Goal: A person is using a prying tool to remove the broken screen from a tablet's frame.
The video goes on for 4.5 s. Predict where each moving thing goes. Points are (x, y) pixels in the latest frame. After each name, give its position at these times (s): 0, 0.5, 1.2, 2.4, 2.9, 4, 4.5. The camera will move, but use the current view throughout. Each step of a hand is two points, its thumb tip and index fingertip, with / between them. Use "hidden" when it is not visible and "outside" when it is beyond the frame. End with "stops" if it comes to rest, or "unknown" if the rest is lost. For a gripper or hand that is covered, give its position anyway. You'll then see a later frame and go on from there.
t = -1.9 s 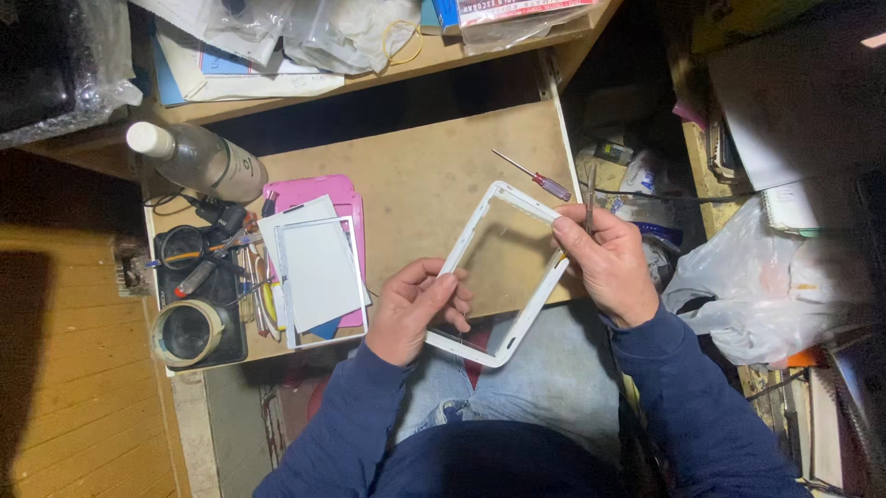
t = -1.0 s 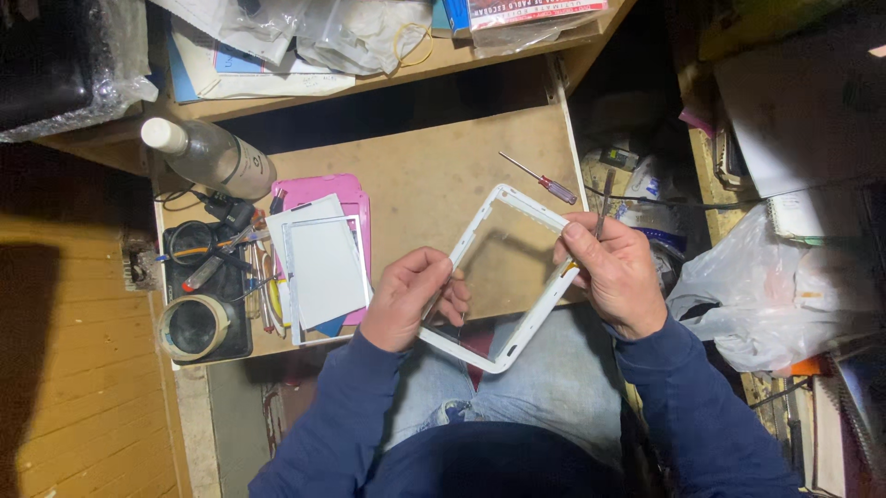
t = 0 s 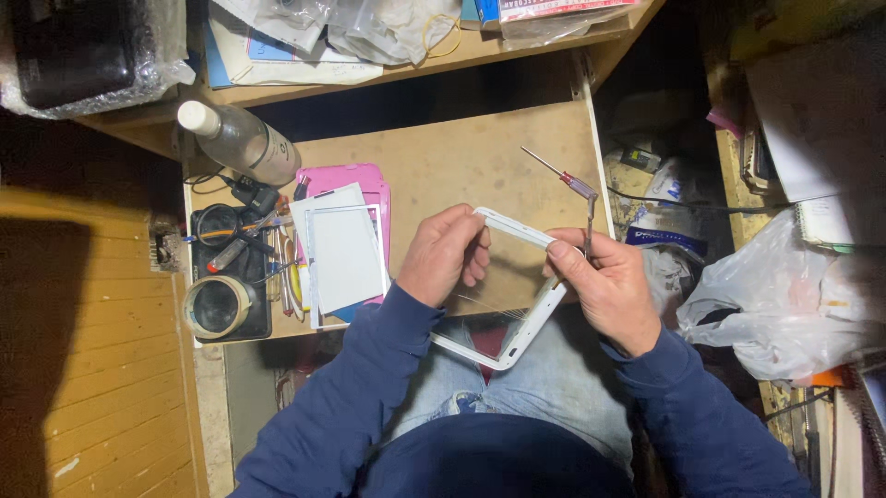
white tablet frame with cracked glass: (498, 290) (495, 294) (493, 294) (498, 289) (508, 307) (501, 301) (502, 260)
thin metal prying tool: (588, 241) (582, 245) (579, 247) (584, 238) (584, 234) (582, 234) (609, 247)
left hand: (483, 218)/(489, 243) (476, 229)/(484, 246) (473, 227)/(482, 245) (470, 238)/(472, 237) (471, 254)/(475, 247) (458, 271)/(465, 269) (459, 282)/(471, 271)

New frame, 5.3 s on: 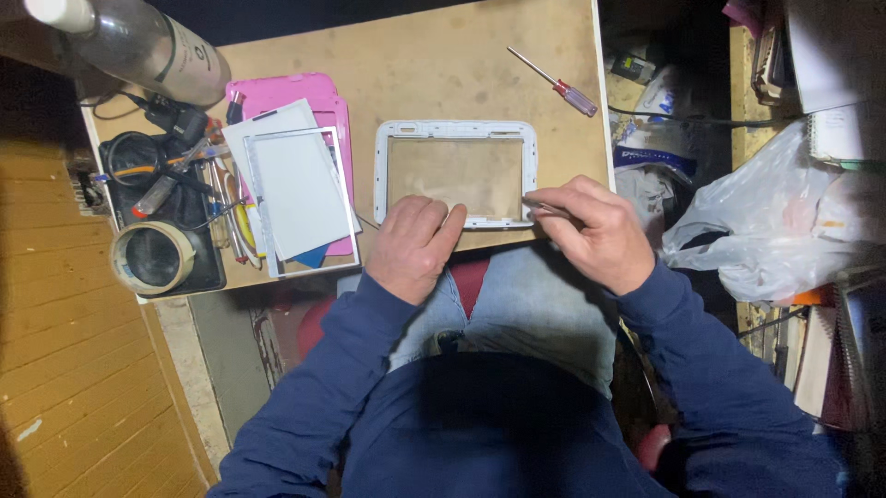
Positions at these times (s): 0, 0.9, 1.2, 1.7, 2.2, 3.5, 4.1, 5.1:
thin metal prying tool: (561, 213) (517, 211) (484, 207) (486, 193) (485, 189) (474, 182) (471, 178) (462, 182)
left hand: (459, 220)/(462, 209) (404, 246)/(388, 140) (404, 246)/(393, 134) (409, 236)/(397, 129) stops
right hand: (538, 210)/(530, 197) (513, 212)/(509, 204) (478, 209)/(477, 204) (475, 201)/(477, 200) (468, 203)/(472, 203) (452, 198)/(454, 196) (443, 198)/(447, 200) (434, 198)/(441, 201)

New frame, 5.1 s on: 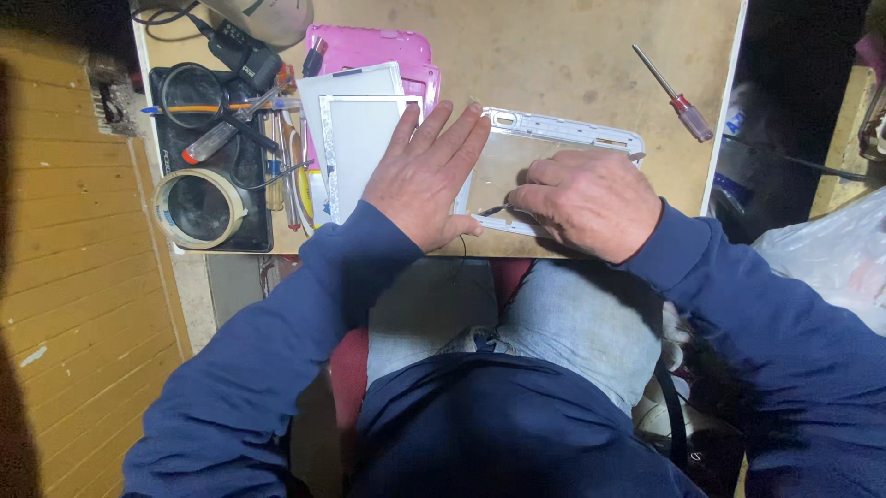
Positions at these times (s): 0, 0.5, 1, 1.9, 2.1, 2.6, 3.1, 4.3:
white tablet frame with cracked glass: (550, 174) (550, 173) (555, 177) (566, 164) (565, 164) (559, 162) (561, 162) (564, 168)
thin metal prying tool: (554, 190) (552, 190) (548, 187) (573, 183) (575, 172) (573, 169) (573, 170) (566, 175)
right hand: (520, 202)/(524, 204) (514, 207)/(520, 207) (514, 211)/(518, 197) (555, 207)/(553, 191) (545, 198)/(555, 191) (538, 198)/(545, 189) (535, 200)/(532, 181) (529, 209)/(533, 197)

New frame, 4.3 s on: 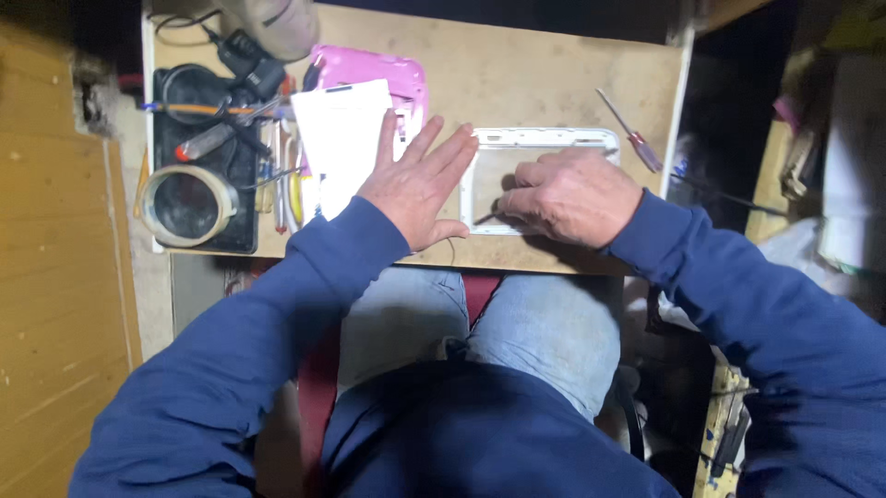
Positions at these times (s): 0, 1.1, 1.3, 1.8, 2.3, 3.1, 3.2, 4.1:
thin metal prying tool: (540, 191) outside outside hidden hidden hidden hidden (567, 227)
right hand: (506, 220)/(510, 209) outside outside outside outside outside unknown

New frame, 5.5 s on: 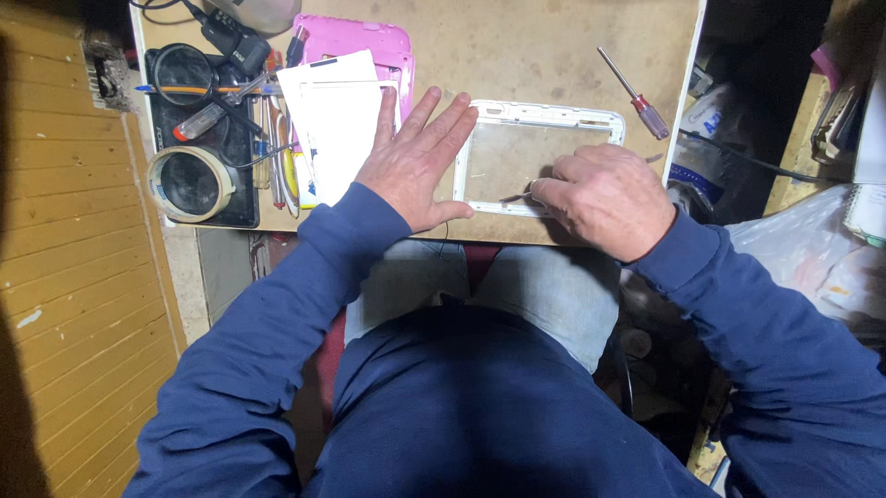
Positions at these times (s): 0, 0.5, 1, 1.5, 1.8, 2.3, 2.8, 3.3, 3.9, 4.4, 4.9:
thin metal prying tool: (568, 181) (567, 179) (568, 186) (570, 191) (572, 190) (567, 191) (564, 189) (558, 185) (553, 183) (546, 177) (535, 169)
right hand: (544, 193)/(545, 190) (547, 192)/(547, 192) (547, 200)/(544, 193) (549, 205)/(557, 201) (550, 201)/(555, 203) (546, 203)/(543, 200) (544, 203)/(544, 201) (541, 203)/(541, 202) (529, 201)/(526, 198) (521, 200)/(522, 197) (505, 195)/(513, 195)

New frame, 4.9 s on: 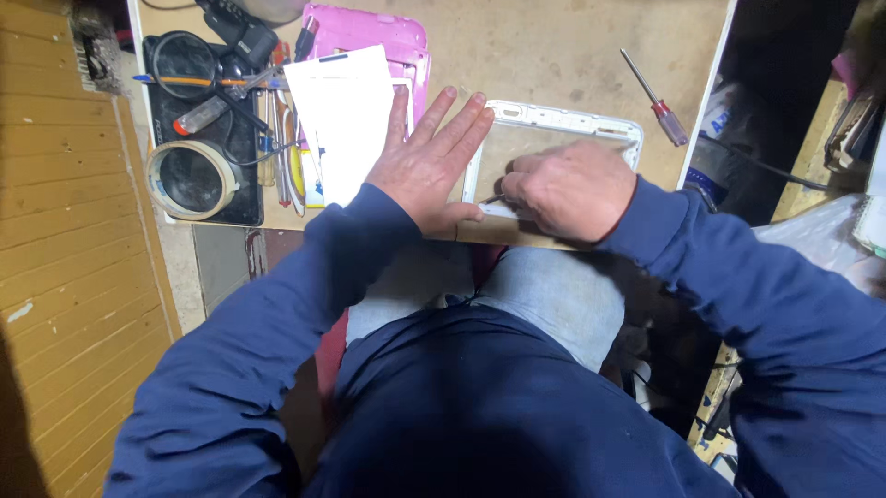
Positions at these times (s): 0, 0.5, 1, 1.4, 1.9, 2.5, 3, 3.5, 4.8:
thin metal prying tool: (551, 176) (556, 172) (554, 168) (552, 165) (547, 161) (563, 171) (582, 173) (588, 179) (596, 179)
left hand: (482, 217)/(489, 113) (476, 221)/(490, 118) (473, 218)/(488, 114) (474, 215)/(486, 114) (501, 225)/(486, 113) (482, 219)/(486, 116) (483, 216)/(486, 115) (511, 232)/(495, 110) (501, 225)/(507, 116)
right hand: (519, 201)/(527, 201) (521, 206)/(539, 194) (521, 195)/(547, 192) (524, 198)/(541, 190) (509, 194)/(532, 188) (527, 194)/(557, 189) (543, 198)/(566, 193) (540, 203)/(565, 200) (557, 208)/(582, 197)

